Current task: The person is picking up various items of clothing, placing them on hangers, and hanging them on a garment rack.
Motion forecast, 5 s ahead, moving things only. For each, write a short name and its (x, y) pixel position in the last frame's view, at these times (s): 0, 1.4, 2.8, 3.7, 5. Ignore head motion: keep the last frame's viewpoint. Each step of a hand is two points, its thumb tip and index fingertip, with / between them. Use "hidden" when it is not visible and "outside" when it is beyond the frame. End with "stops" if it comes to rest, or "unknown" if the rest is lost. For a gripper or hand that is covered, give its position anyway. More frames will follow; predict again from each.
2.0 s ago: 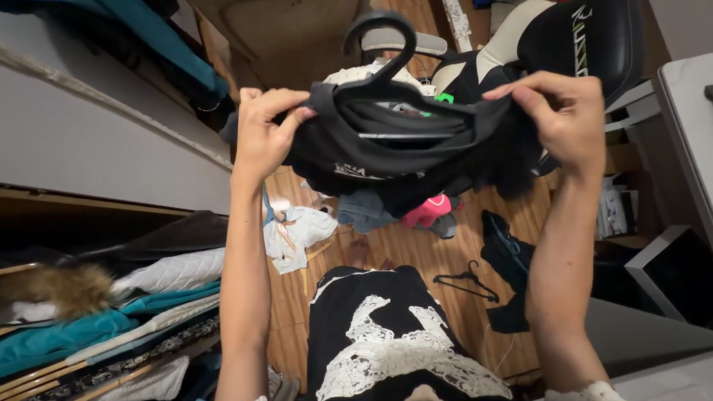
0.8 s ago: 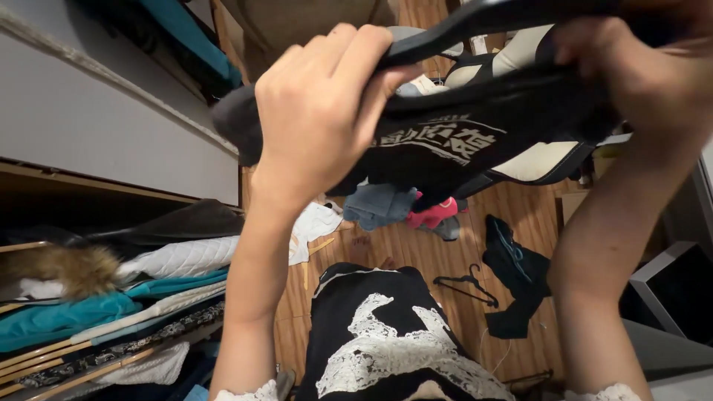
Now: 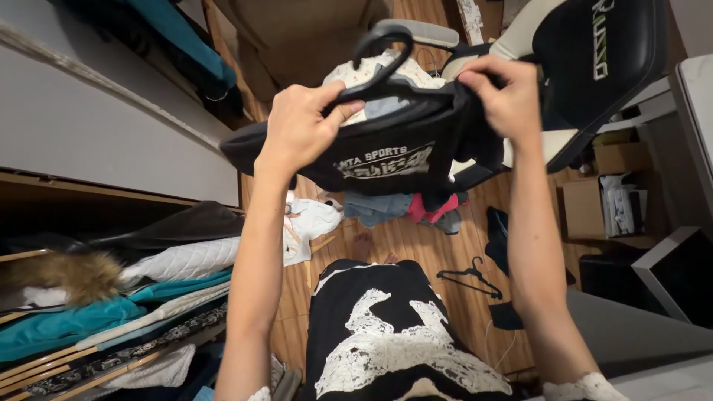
black printed T-shirt: (384, 156) (274, 236) outside outside outside
black plastic hanger: (373, 87) (176, 210) outside outside outside
left hand: (360, 104)/(337, 105) (239, 194)/(256, 206) outside outside outside
right hand: (465, 76)/(465, 75) (452, 166)/(459, 151) outside outside outside

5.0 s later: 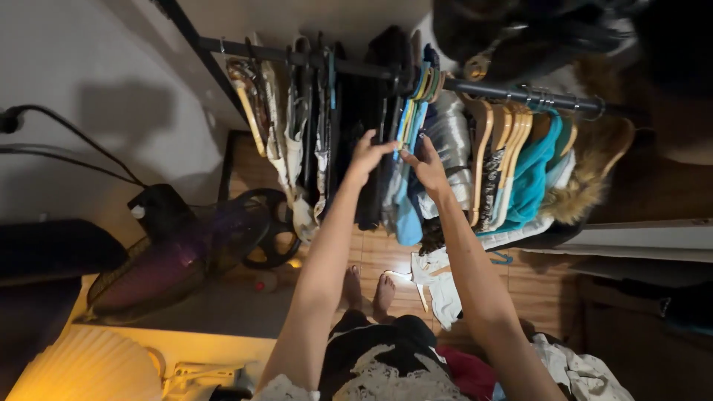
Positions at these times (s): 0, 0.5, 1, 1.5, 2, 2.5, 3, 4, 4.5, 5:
black printed T-shirt: (379, 156) (338, 139) (359, 130) (359, 130) hidden hidden hidden hidden hidden hidden
black plastic hanger: (384, 106) (348, 89) (348, 89) hidden hidden hidden hidden hidden hidden hidden
light blue shirt on hanger: (408, 178) (363, 168) (398, 175) (397, 170) (397, 170) hidden hidden hidden hidden hidden
left hand: (397, 143)/(386, 134) (341, 124)/(328, 123) (383, 149)/(374, 124) (383, 188)/(382, 157) (469, 281)/(481, 260) outside outside outside outside outside
right hand: (404, 152)/(421, 133) (356, 129)/(363, 121) (384, 136)/(403, 126) (386, 171)/(409, 141) (470, 265)/(492, 249) outside outside outside outside outside

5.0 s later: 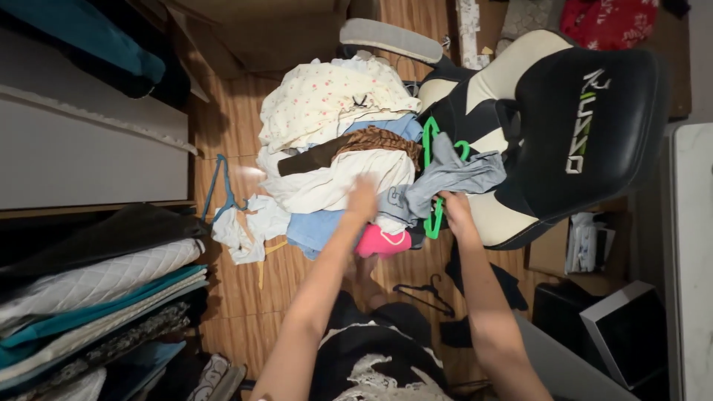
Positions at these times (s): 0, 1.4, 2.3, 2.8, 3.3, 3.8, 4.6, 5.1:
white drawstring shorts: (340, 184) (319, 167) (386, 180) (329, 224) (323, 166) (289, 248) outside outside
grey garment: (440, 182) (418, 186) stops
left hand: (371, 199)/(373, 174) (179, 144)/(227, 80) (332, 161)/(345, 120) (256, 112)/(231, 68) (168, 81)/(167, 58) (220, 183)/(232, 168) outside outside
right hand: (441, 191)/(437, 187) (412, 141)/(411, 138) (471, 41)/(456, 13) (404, 119)/(425, 115) (453, 74)/(447, 56) (403, 88)/(383, 59) (156, 325)/(129, 317) (225, 312)/(196, 311)

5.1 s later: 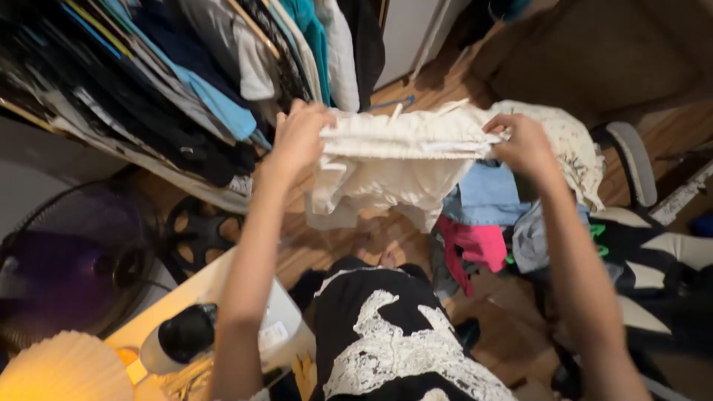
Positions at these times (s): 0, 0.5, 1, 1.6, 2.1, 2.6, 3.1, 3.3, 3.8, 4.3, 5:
white drawstring shorts: (396, 162) (403, 178) (345, 194) (338, 281) outside outside outside (393, 299) (487, 148) (480, 127) (497, 107)
pink plastic hanger: hidden hidden hidden outside outside outside (236, 385) (348, 137) (581, 60) (533, 102) (548, 68)
left hand: (317, 139)/(332, 129) (319, 167)/(328, 161) (313, 219)/(298, 225) (348, 343)/(337, 340) outside outside (374, 388)/(355, 375) (392, 287)/(381, 268) (456, 136)/(462, 116) (398, 93)/(396, 91) (441, 88)/(450, 72)
right hand: (509, 141)/(501, 121) (480, 157)/(469, 148) (371, 113)/(357, 116) (294, 228)/(292, 231) outside outside (289, 367)/(288, 364) (361, 170)/(359, 168) (563, 83)/(572, 73) (563, 113)/(543, 100) (574, 85)/(561, 75)

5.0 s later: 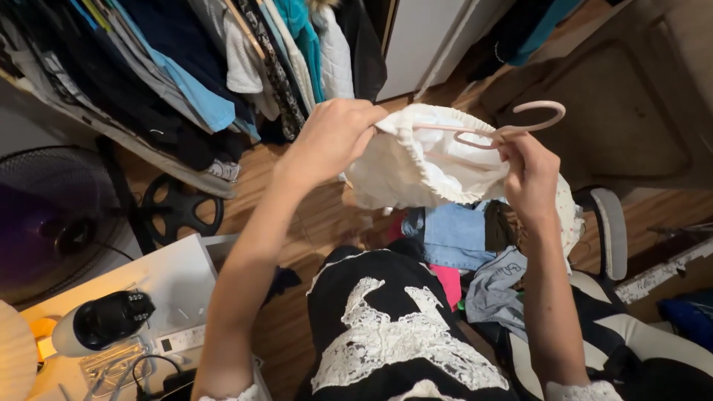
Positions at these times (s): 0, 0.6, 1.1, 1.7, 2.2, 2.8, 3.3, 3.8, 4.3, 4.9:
white drawstring shorts: (429, 159) (378, 171) (250, 200) (126, 174) (22, 164) (25, 173) (27, 177) (46, 107) (89, 68) (20, 78)
pink plastic hanger: (485, 131) (406, 127) (232, 144) (77, 172) outside (0, 173) (4, 174) outside (43, 9) outside
light blue shirt on hanger: (189, 78) (189, 78) (189, 78) (189, 78) (189, 78) (212, 37) (173, 28) stops
black garment on hanger: hidden hidden hidden hidden (112, 92) (144, 60) (125, 3) stops
white patterned garment on hanger: hidden hidden hidden hidden hidden (200, 105) (178, 114) stops
left hand: (372, 130)/(383, 116) (364, 148)/(357, 133) (226, 168)/(194, 184) (131, 187)/(120, 191) (46, 196)/(36, 194) (31, 202)/(24, 199) (38, 204)/(29, 199) (7, 56)/(1, 46) (77, 42)/(63, 34) outside
right hand: (513, 153)/(499, 140) (417, 135)/(410, 121) (290, 170)/(290, 158) (117, 153)/(116, 152) (77, 80)/(57, 81) (176, 44)/(170, 49) (82, 63)/(85, 44) (120, 48)/(118, 19) (111, 54)/(111, 23) (112, 43)/(115, 32)

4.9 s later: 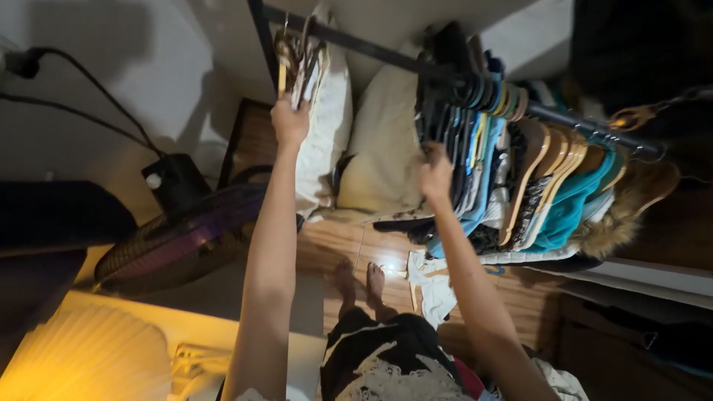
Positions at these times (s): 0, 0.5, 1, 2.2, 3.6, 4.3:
white drawstring shorts: (321, 134) (329, 163) (322, 174) (315, 163) (330, 136) hidden
pink plastic hanger: (303, 67) (336, 66) (335, 62) hidden hidden hidden
light blue shirt on hanger: (474, 189) (474, 189) (474, 189) (474, 189) (428, 174) hidden
beige garment on hanger: (384, 145) (348, 159) (342, 174) hidden hidden hidden
black garment on hanger: (437, 117) (392, 138) (370, 117) (343, 96) hidden hidden
white patterned garment on hanger: (394, 218) (394, 218) (394, 218) (352, 173) (350, 150) hidden
left hand: (305, 99)/(299, 97) (355, 117)/(335, 109) (336, 113)/(321, 101) (360, 121)/(317, 104) (386, 182)/(373, 149) outside
right hand: (414, 159)/(420, 147) (405, 159)/(420, 135) (346, 145)/(352, 119) (352, 149)/(345, 128) (395, 192)/(448, 160) outside

